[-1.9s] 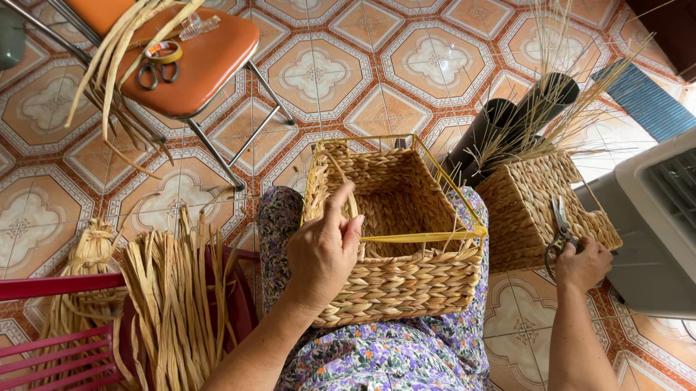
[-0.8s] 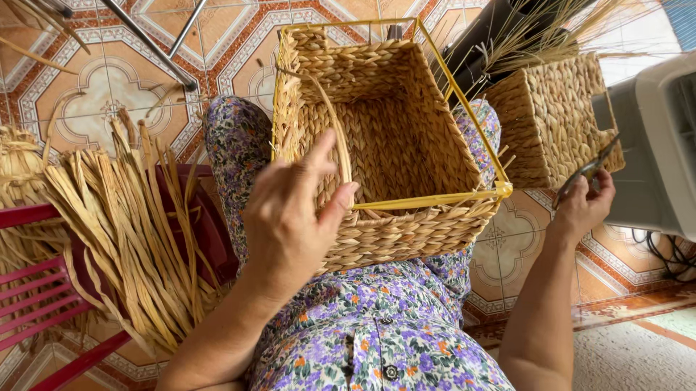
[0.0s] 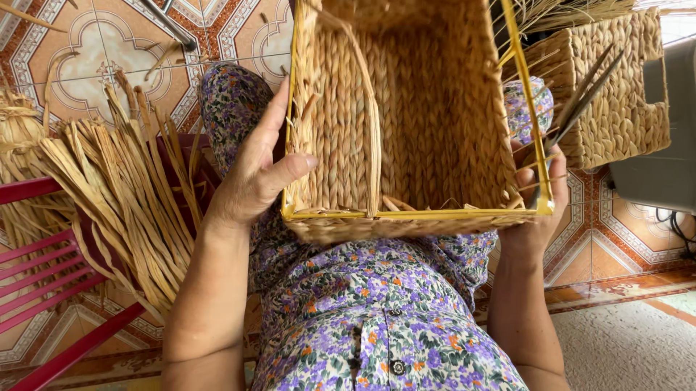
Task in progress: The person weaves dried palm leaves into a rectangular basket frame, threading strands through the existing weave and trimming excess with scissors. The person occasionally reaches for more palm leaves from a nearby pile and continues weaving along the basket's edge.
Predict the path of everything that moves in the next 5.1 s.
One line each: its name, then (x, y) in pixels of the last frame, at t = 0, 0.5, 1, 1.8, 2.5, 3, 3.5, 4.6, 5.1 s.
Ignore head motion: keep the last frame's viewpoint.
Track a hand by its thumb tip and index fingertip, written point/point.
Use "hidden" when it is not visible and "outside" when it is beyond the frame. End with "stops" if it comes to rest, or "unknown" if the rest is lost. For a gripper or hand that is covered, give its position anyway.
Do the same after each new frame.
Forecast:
woven basket with yellow wire frame: (402, 117) (384, 84) (391, 94) (403, 120) (402, 131) stops
large metal scissors: (552, 137) (499, 107) (520, 136) (456, 187) (498, 190) (469, 198) (454, 197) (459, 185) (436, 194)
left hand: (307, 160)/(290, 78) (318, 144)/(298, 87) (361, 146)/(366, 130) (404, 161)/(397, 161) (421, 178)/(418, 172) (414, 173)/(410, 173) (406, 181)/(405, 179) (388, 170)/(380, 169) (381, 153)/(381, 155)
right hand: (525, 165)/(538, 141) (483, 128)/(486, 111) (507, 162)/(522, 126) (461, 208)/(457, 176) (501, 231)/(504, 183) (477, 229)/(475, 192) (455, 221)/(449, 185) (458, 222)/(460, 179) (436, 220)/(429, 183)

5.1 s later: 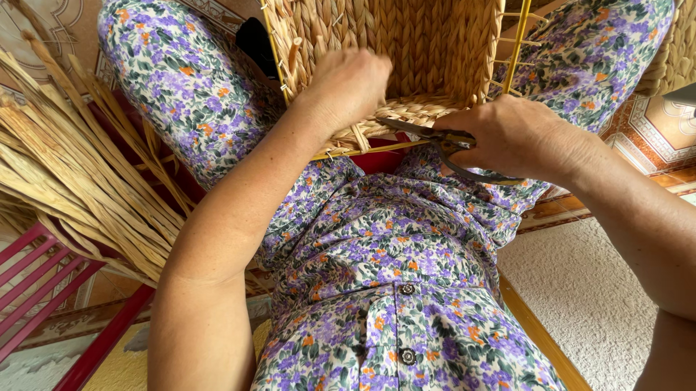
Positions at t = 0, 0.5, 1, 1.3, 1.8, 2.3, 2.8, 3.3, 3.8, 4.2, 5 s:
woven basket with yellow wire frame: (391, 49) (387, 60) (383, 48) (380, 37) (383, 43) (375, 47) (373, 49) (374, 44) (369, 40) (371, 36) (377, 48)
large metal scissors: (440, 136) (494, 131) (495, 127) (519, 130) (500, 140) (491, 138) (540, 134) (548, 144) (516, 145) (507, 139) (478, 129)
left hand: (367, 81)/(367, 84) (369, 116)/(373, 128) (391, 114)/(393, 119) (422, 105)/(426, 107) (424, 111)/(422, 112) (424, 117)/(418, 117) (445, 115)/(446, 114) (477, 106)/(480, 102) (461, 104)/(461, 95) (454, 101)/(452, 94) (352, 114)/(344, 92)
right hand: (442, 170)/(431, 121) (502, 176)/(509, 121) (495, 167)/(507, 116) (521, 177)/(532, 119) (520, 173)/(507, 126) (502, 169)/(488, 131) (546, 174)/(543, 126) (548, 182)/(547, 126) (530, 190)/(529, 137) (516, 181)/(517, 130) (488, 172)/(484, 118)

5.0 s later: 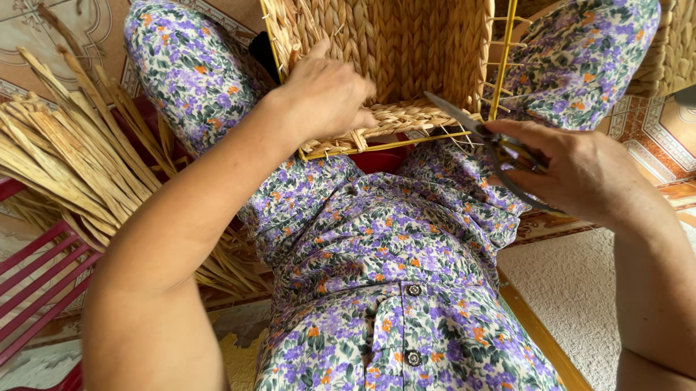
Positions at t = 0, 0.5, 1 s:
woven basket with yellow wire frame: (389, 54) (388, 57) (331, 31)
large metal scissors: (487, 136) (438, 156) (474, 77)
left hand: (363, 118)/(356, 97) (344, 123)/(337, 112) (226, 7)/outside
right hand: (496, 179)/(494, 125) (457, 198)/(438, 142) (472, 119)/(473, 63)

